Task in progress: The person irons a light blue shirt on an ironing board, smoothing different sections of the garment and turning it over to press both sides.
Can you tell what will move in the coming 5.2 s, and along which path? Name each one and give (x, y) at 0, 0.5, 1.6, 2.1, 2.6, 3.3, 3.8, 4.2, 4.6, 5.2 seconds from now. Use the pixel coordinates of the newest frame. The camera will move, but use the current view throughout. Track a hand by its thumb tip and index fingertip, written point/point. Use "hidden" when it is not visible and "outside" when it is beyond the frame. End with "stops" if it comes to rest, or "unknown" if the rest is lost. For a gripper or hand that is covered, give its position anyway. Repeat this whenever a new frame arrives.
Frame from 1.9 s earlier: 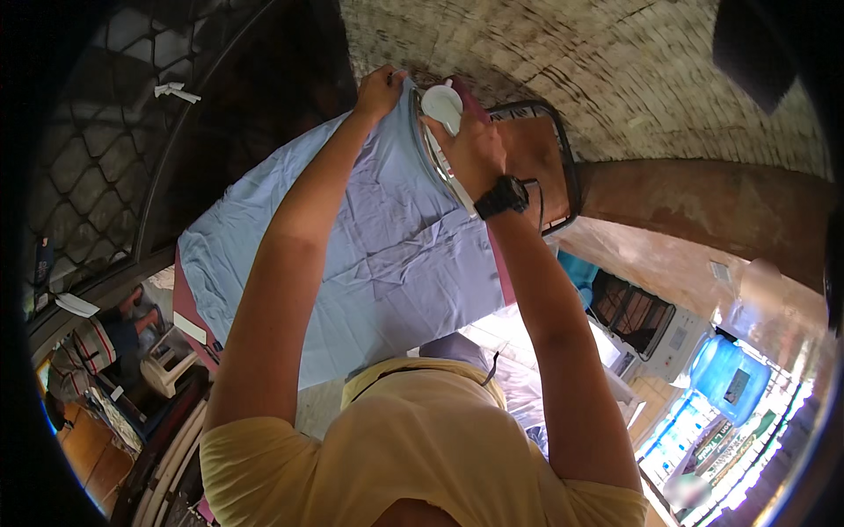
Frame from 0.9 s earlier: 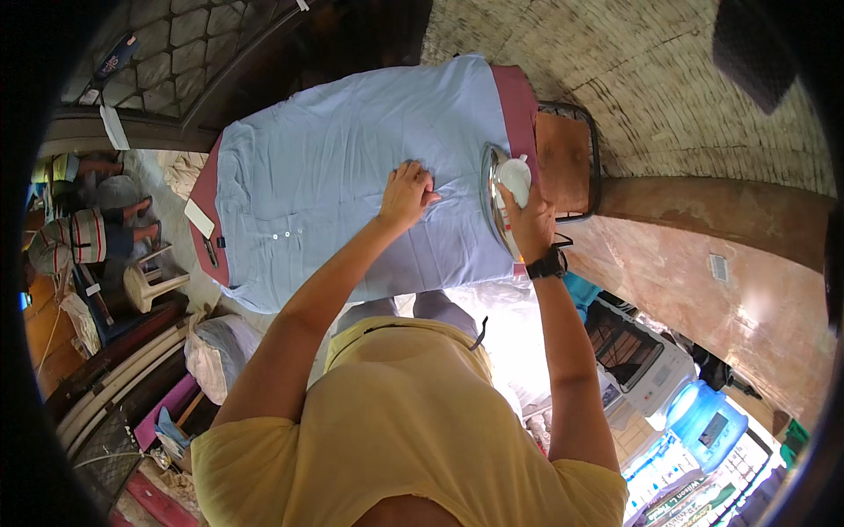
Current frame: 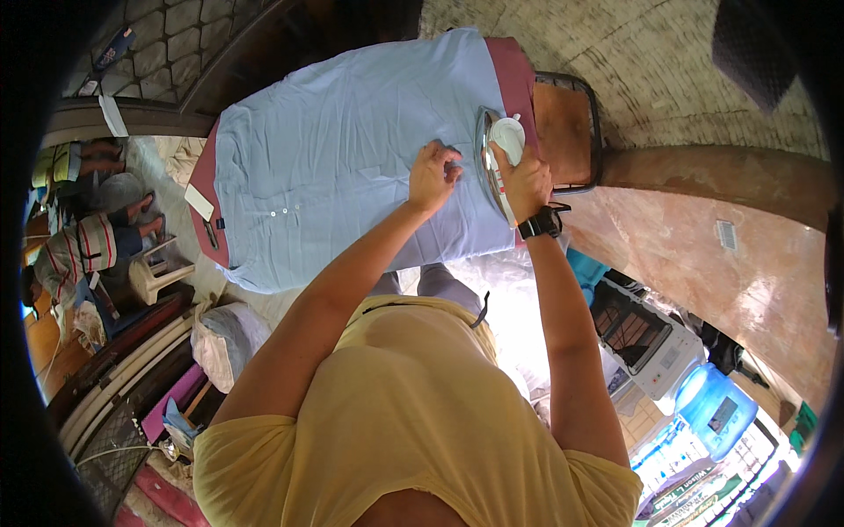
white clothes iron: (505, 163) (505, 163) (495, 182) (488, 174) (493, 175) (497, 174) (490, 168) (478, 168) (486, 170) (464, 168)
light blue buttoned shirt: (359, 162) (357, 163) (354, 163) (349, 167) (348, 175) (352, 169) stops
left hand: (458, 168)/(456, 159) (443, 160)/(449, 155) (414, 164)/(403, 156) (409, 159)/(401, 152) (261, 231)/(248, 233) (246, 201)/(240, 209) (238, 206)/(235, 215) stops
right hand: (492, 146)/(520, 158) (490, 145)/(520, 157) (477, 202)/(491, 171) (472, 193)/(483, 163) (485, 191)/(497, 167) (488, 190)/(495, 165) (482, 186)/(495, 164) (472, 187)/(483, 159) (481, 185)/(490, 160) (456, 185)/(464, 156)

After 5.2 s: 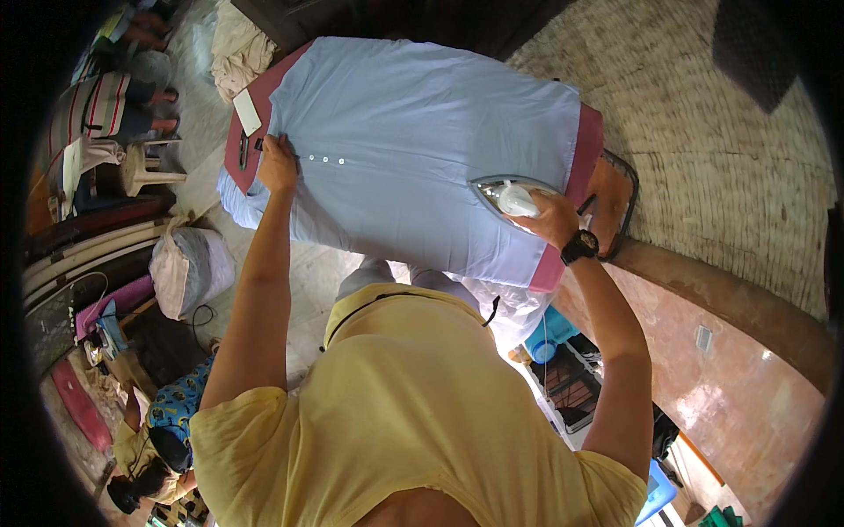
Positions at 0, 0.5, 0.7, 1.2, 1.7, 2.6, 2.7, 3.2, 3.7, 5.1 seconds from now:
white clothes iron: (522, 204) (503, 198) (496, 192) (477, 186) (465, 176) (394, 168) (392, 162) (403, 175) (498, 198) (489, 231)
light blue buttoned shirt: (414, 155) (415, 154) (415, 151) (410, 151) (401, 145) (379, 127) (376, 123) (413, 133) (417, 152) (414, 156)
right hand: (510, 216)/(525, 194) (492, 211)/(505, 189) (484, 207)/(499, 185) (467, 199)/(485, 180) (452, 186)/(470, 169) (384, 176)/(408, 157) (382, 174)/(406, 155) (392, 185)/(414, 167) (482, 213)/(500, 191) (517, 205)/(504, 222)

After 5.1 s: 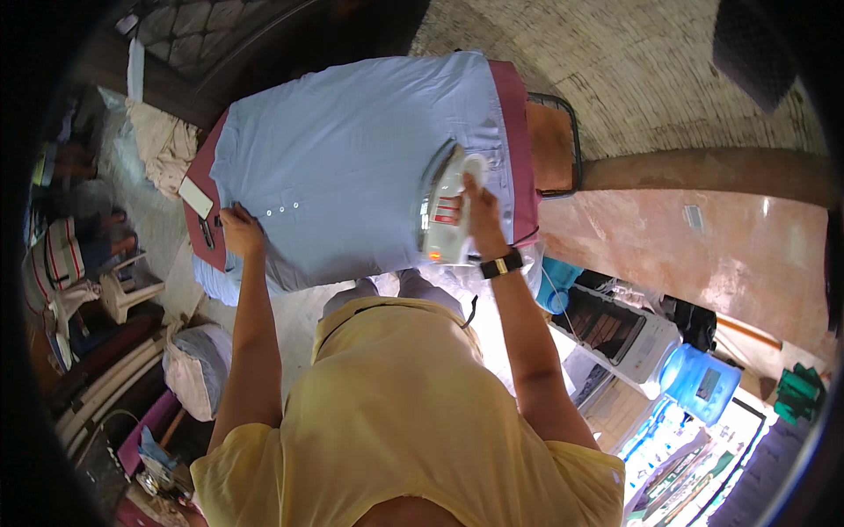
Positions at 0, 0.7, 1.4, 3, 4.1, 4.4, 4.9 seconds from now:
white clothes iron: (452, 208) (440, 205) (454, 210) (261, 187) (302, 232) (284, 244) (271, 272)
light blue buttoned shirt: (359, 174) (365, 165) (361, 166) (314, 196) (318, 174) (320, 187) (314, 188)
left hand: (238, 204)/(233, 214) (236, 205)/(231, 216) (234, 206)/(229, 216) (243, 231)/(238, 232) (250, 230)/(244, 234) (249, 231)/(245, 229) (250, 237)/(248, 230)
right hand: (467, 174)/(462, 195) (475, 177)/(458, 197) (484, 179)/(469, 202) (254, 202)/(257, 174) (285, 241)/(303, 213) (263, 255)/(286, 234) (248, 268)/(268, 283)

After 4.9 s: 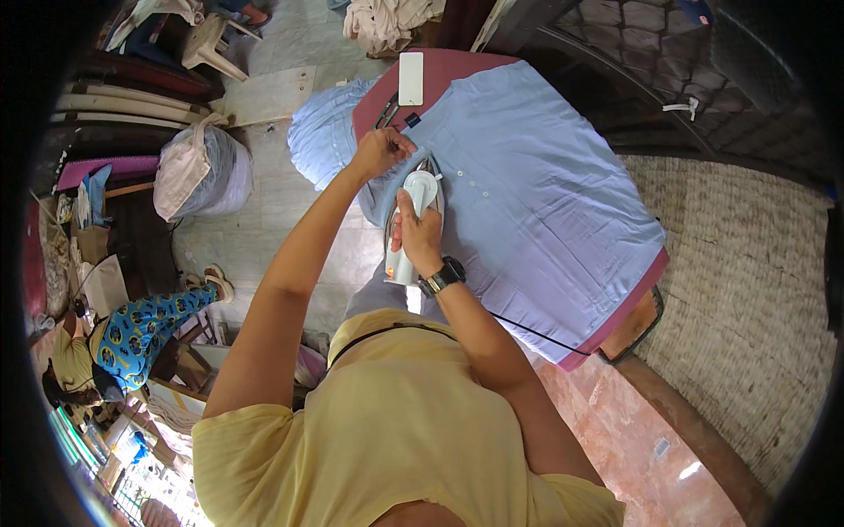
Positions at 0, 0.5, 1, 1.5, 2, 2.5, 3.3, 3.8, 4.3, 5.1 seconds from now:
white clothes iron: (415, 217) (411, 214) (471, 235) (463, 230) (463, 239) (448, 234) (457, 236) (472, 254) (501, 236) (575, 295)
left hand: (405, 156)/(411, 149) (402, 157)/(410, 149) (417, 158)/(411, 150) (425, 155)/(430, 142) (435, 165)/(458, 148) (432, 167)/(456, 148) (434, 165)/(457, 147) (435, 164)/(458, 146) (466, 190)/(484, 167) (424, 148)/(416, 140)
right hand: (401, 191)/(400, 220) (398, 181)/(399, 210) (452, 225)/(460, 239) (443, 213)/(454, 229) (450, 222)/(447, 237) (442, 213)/(432, 229) (454, 218)/(444, 229) (469, 230)/(466, 248) (489, 226)/(492, 241) (589, 283)/(580, 308)

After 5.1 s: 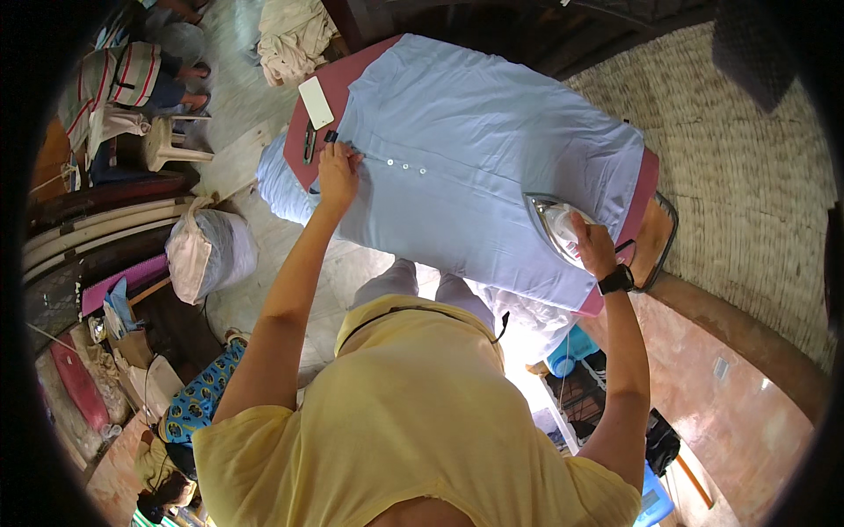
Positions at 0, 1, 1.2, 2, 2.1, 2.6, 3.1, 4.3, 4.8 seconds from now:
white clothes iron: (564, 233) (506, 209) (478, 189) (501, 203) (541, 218) (506, 206) (561, 226) (452, 173) (433, 149)
light blue buttoned shirt: (468, 169) (474, 156) (473, 149) (481, 160) (479, 163) (482, 163) (481, 167) (475, 135) (468, 183)
left hand: (359, 155)/(348, 152) (355, 133)/(344, 141) stops
right hand: (570, 215)/(577, 244) (486, 224)/(506, 203) (456, 206)/(485, 190) (479, 218)/(496, 195) (524, 233)/(540, 209) (481, 224)/(501, 200) (559, 221)/(562, 225) (459, 149)/(467, 163) (408, 145)/(443, 137)

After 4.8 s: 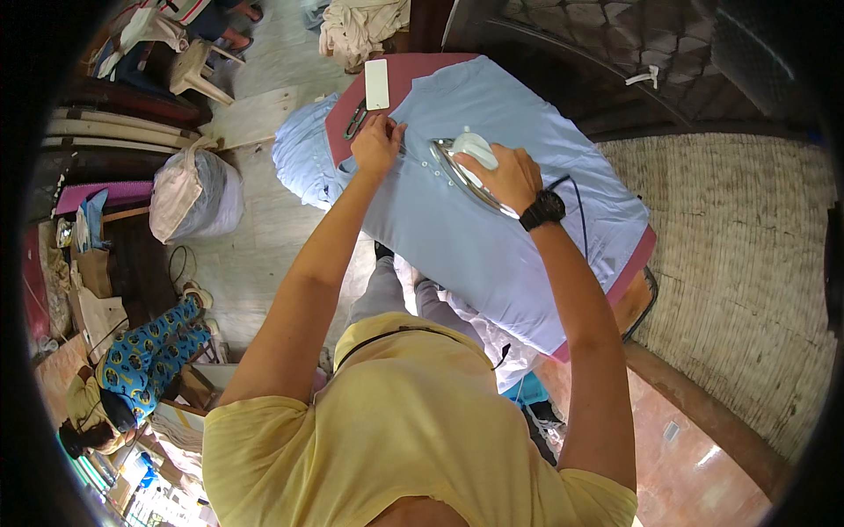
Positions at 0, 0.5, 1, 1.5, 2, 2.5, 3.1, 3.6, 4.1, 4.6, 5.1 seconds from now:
white clothes iron: (477, 170) (446, 140) (444, 144) (455, 137) (495, 217) (531, 246) (570, 287) (572, 260) (562, 270) (546, 280) (621, 346)
light blue buttoned shirt: (481, 211) (478, 194) (483, 200) (483, 199) (490, 193) stops
left hand: (403, 125)/(390, 128) (388, 134)/(386, 130) (376, 135)/(381, 128) (387, 134)/(385, 125) (423, 166)/(427, 140) (421, 164)/(421, 134) (490, 253)/(505, 220) (435, 175)/(435, 160) (426, 173)/(427, 161) (427, 172)/(427, 158) (416, 204)/(416, 185)
right hand: (459, 158)/(487, 162) (424, 143)/(451, 129) (424, 146)/(451, 129) (435, 139)/(464, 130) (481, 212)/(507, 214) (519, 246)/(540, 250) (561, 283)/(577, 288) (555, 263)/(573, 253) (542, 278)/(561, 263) (525, 286)/(544, 278) (637, 325)/(628, 334)

